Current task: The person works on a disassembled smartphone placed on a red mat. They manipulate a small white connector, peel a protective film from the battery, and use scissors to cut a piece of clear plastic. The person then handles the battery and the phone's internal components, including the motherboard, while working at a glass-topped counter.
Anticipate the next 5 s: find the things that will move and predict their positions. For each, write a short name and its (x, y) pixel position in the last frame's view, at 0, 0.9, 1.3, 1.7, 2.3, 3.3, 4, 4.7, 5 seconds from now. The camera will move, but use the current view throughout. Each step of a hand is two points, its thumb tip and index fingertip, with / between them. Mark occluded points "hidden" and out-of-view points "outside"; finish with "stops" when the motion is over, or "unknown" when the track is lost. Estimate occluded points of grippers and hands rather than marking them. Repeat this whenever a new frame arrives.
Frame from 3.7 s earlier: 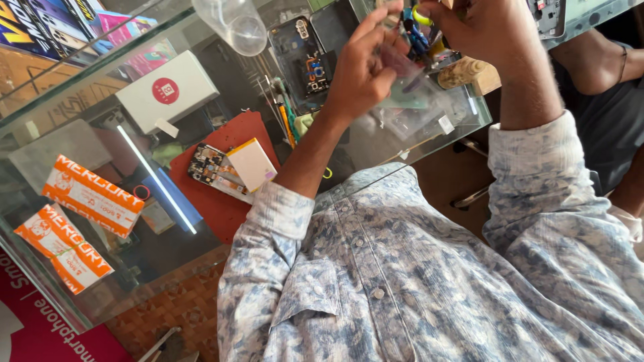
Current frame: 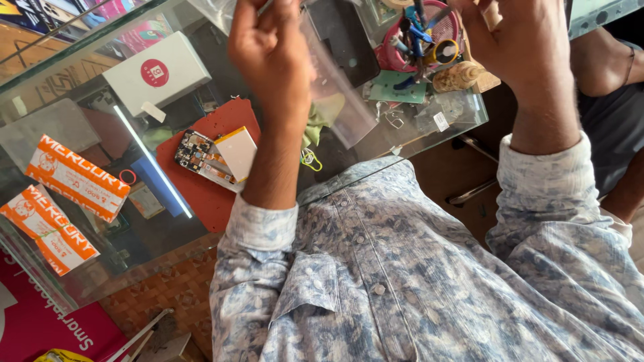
yellow-green handled scissors: hidden (278, 161) (284, 180) (278, 197) (281, 191) (284, 188) (290, 182) stops
clear plastic sheet: (334, 93) hidden hidden (199, 177) (200, 178) (214, 184) (223, 192) (234, 194) (235, 192)
left hand: outside (271, 206)/(247, 186) (207, 215)/(187, 196) (198, 184)/(168, 169) (194, 181)/(165, 171) (206, 185)/(181, 171) (218, 188)/(192, 167) (228, 191)/(205, 168) (230, 190)/(206, 169)
right hand: (476, 7)/(477, 1) (288, 175)/(276, 177) (274, 203)/(281, 186) (271, 232)/(287, 202) (277, 226)/(294, 199) (277, 216)/(296, 204) (284, 207)/(300, 199) (285, 202)/(307, 205) (287, 201)/(306, 208)

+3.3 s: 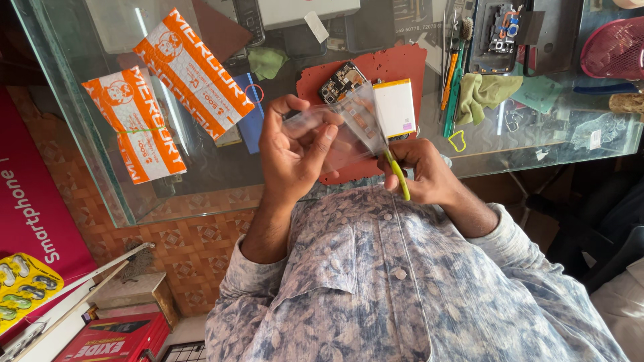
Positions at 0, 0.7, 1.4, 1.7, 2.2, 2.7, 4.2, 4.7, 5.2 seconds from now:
yellow-green handled scissors: (389, 156) (391, 152) (387, 148) (385, 148) (384, 146) (410, 153) (556, 209) (412, 167) (360, 148)
clear plastic sheet: (335, 130) (341, 141) (343, 147) (342, 145) (340, 148) (319, 142) hidden hidden hidden
left hand: (328, 128)/(302, 104) (338, 135)/(314, 103) (340, 141)/(319, 108) (339, 141)/(315, 110) (339, 144)/(317, 114) (308, 133)/(294, 115) (349, 142)/(354, 126) (351, 142)/(349, 125) (353, 138)/(353, 122)
right hand: (383, 183)/(388, 176) (385, 175)/(386, 171) (392, 171)/(392, 180) (388, 170)/(386, 182) (386, 164)/(385, 182) (406, 164)/(386, 169) (550, 189)/(532, 199) (405, 180)/(413, 169) (366, 162)/(374, 152)

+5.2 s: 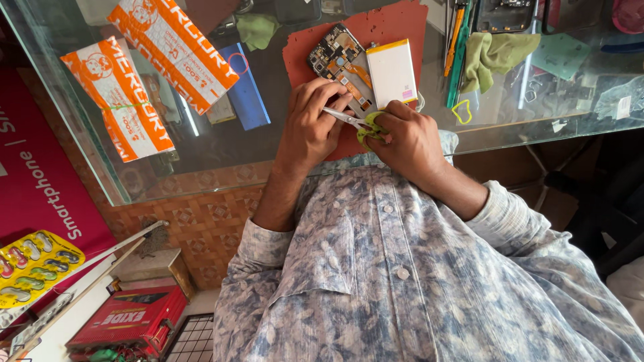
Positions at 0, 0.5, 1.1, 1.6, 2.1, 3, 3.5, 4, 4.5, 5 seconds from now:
yellow-green handled scissors: (358, 123) (416, 100) (369, 134) (367, 134) (475, 97) (504, 90) (523, 85) stops
thin clear tape strip: hidden (337, 105) (358, 107) (359, 107) (345, 107) (377, 139) (397, 148) (398, 147) (398, 144) (406, 149)
left hand: (350, 112)/(350, 94) (334, 111)/(333, 111) (348, 109)/(353, 110) (348, 108)/(354, 111) (341, 113)/(346, 106) (362, 140)/(369, 136) (376, 150)/(390, 144) (381, 147)/(393, 150) (393, 147)/(395, 149) (390, 154)/(400, 147)
right hand: (365, 138)/(374, 127) (396, 125)/(401, 128) (366, 156)/(386, 161) (365, 156)/(387, 167) (461, 113)/(484, 120) (502, 103)/(501, 99) (418, 134)/(410, 143) (417, 132)/(411, 140) (408, 141)/(405, 139) (413, 150)/(414, 144)

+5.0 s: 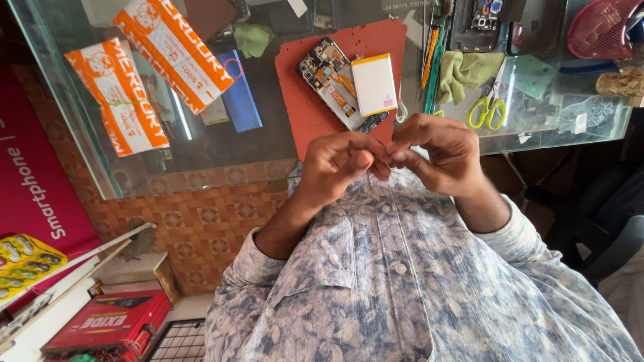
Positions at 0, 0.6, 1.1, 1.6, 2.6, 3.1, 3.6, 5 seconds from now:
thin clear tape strip: (387, 153) (389, 139) (392, 140) (393, 141) (392, 153) (392, 146) hidden (399, 164)
left hand: (372, 157)/(382, 151) (375, 147)/(389, 142) (379, 147)/(393, 141) (380, 148)/(392, 144) (385, 156)/(394, 155) (384, 152)/(392, 152) (355, 125)/(360, 121) (389, 174)/(393, 165)
right hand: (393, 154)/(395, 149) (389, 143)/(400, 129) (393, 142)/(405, 125) (395, 143)/(403, 138) (398, 153)/(395, 149) (400, 145)/(401, 136) (394, 151)/(399, 148) (417, 145)/(413, 148)

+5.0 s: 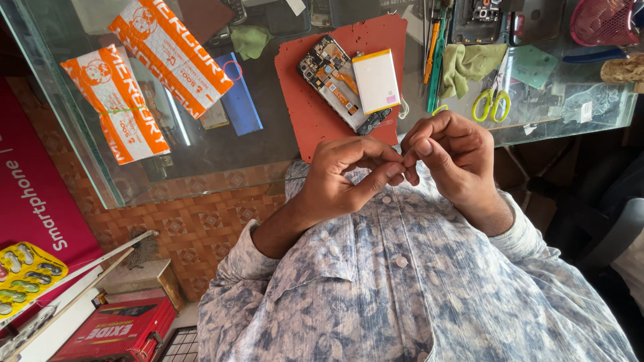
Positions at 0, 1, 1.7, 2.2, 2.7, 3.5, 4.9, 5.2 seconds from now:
white phone battery with yellow edges: (376, 81) (376, 81) (376, 81) (382, 81) (287, 100) (288, 109) stops
thin clear tape strip: (404, 161) (397, 145) (393, 98) (407, 91) (367, 103) hidden hidden hidden
left hand: (395, 171)/(398, 162) (388, 156)/(382, 144) (347, 115)/(338, 113) (375, 105)/(366, 110) (276, 119)/(275, 123) (281, 128)/(276, 132) stops
right hand: (422, 141)/(417, 145) (406, 157)/(405, 143) (407, 99)/(403, 95) (425, 87)/(419, 91) (376, 106)/(383, 101) (372, 108)/(365, 98) (359, 95)/(355, 84) (356, 92)/(355, 85)

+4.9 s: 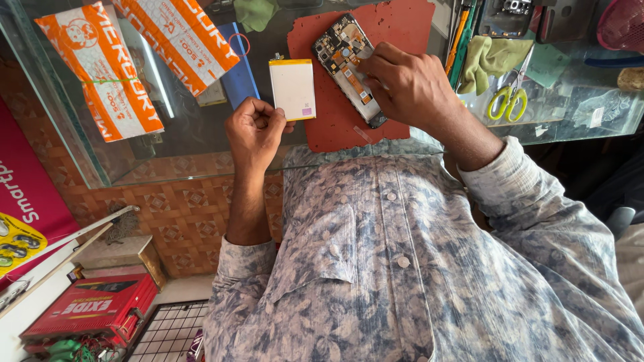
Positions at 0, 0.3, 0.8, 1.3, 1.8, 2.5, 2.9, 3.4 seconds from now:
left hand: (279, 108)/(275, 113) (278, 108)/(275, 114) (279, 107)/(274, 113) (278, 104)/(274, 115) (312, 114)/(294, 118) (354, 141)/(352, 135) (359, 144)/(352, 135) (356, 140)/(348, 140)
right hand: (368, 81)/(366, 69) (365, 78)/(365, 70) (377, 77)/(371, 68) (429, 97)/(430, 94) (405, 123)/(414, 105) (403, 125)/(412, 125) (516, 85)/(511, 91) (574, 103)/(569, 122)

